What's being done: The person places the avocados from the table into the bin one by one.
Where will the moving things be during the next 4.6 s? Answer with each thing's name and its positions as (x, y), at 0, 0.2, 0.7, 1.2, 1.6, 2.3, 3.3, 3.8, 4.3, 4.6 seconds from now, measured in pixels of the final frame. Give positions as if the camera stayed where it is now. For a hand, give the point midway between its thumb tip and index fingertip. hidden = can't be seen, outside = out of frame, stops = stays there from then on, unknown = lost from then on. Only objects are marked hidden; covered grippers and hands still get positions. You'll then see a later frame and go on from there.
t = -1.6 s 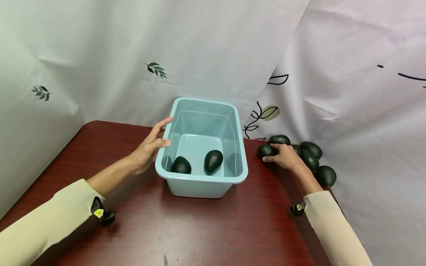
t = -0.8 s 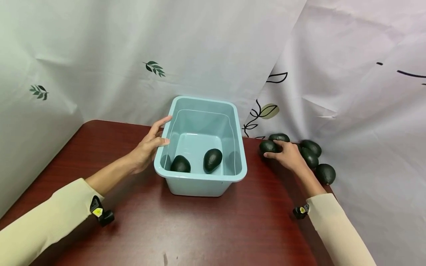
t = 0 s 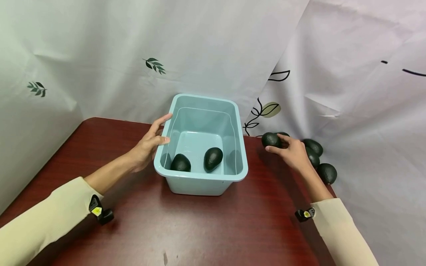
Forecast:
dark green avocado: (271, 140) (271, 140) (269, 137) (266, 134) (263, 128) (260, 125) (248, 121) (241, 124) (233, 124) (229, 127)
right hand: (271, 141) (270, 140) (269, 137) (265, 133) (262, 129) (259, 124) (246, 122) (239, 124) (231, 125) (227, 127)

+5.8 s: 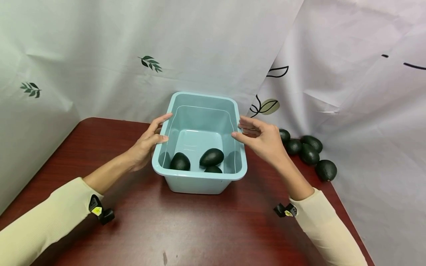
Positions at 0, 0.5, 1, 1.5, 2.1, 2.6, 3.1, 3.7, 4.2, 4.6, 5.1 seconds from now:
dark green avocado: (326, 170) (326, 170) (326, 170) (326, 170) (326, 170) (326, 170) (326, 170) (324, 169) (321, 166) (319, 164) (323, 160)
right hand: (234, 126) (243, 126) (255, 127) (276, 129) (305, 135) (318, 147) (325, 166) (326, 173) (322, 171) (321, 169) (325, 167)

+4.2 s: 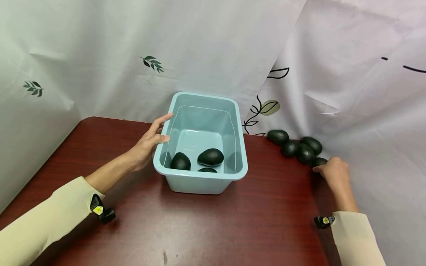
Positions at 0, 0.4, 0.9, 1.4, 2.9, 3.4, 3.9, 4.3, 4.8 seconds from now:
dark green avocado: (320, 166) (318, 165) (323, 160) (324, 148) (297, 131) (285, 126) (272, 124) (266, 123) (261, 121)
right hand: (322, 172) (320, 170) (324, 168) (322, 156) (299, 131) (287, 126) (274, 124) (267, 122) (262, 121)

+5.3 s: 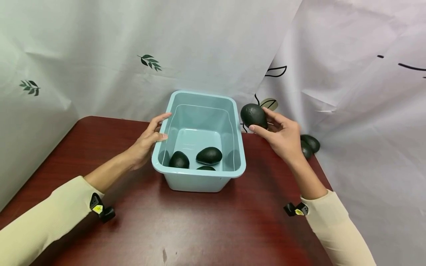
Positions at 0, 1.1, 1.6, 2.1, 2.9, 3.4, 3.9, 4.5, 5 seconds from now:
dark green avocado: (254, 116) (233, 120) (225, 124) (219, 137) (214, 133) stops
right hand: (255, 117) (233, 121) (224, 125) (225, 124) (242, 127) (251, 128) (264, 127) (279, 128) (288, 132)

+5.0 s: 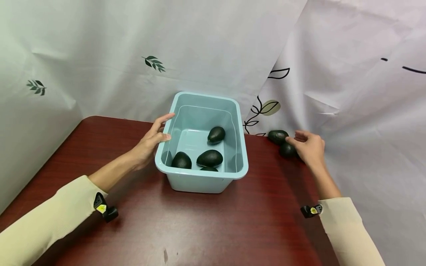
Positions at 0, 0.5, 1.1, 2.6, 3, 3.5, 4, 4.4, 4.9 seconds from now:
dark green avocado: (305, 152) (305, 152) (303, 153) (306, 150) (308, 148) (310, 143) (304, 135) (291, 127) (276, 122)
right hand: (290, 134) (300, 138) (307, 143) (310, 152) (312, 151) (312, 145) (305, 134) (293, 127) (278, 122)

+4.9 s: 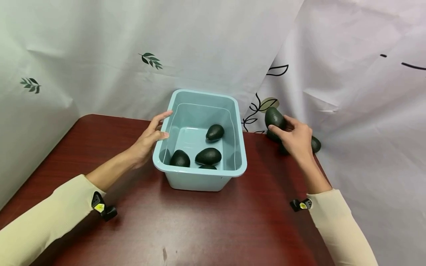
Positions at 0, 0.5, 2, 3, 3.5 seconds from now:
dark green avocado: (275, 120) (263, 115) (243, 112) (209, 150) (193, 163)
right hand: (277, 120) (263, 116) (243, 114) (219, 126) (227, 124)

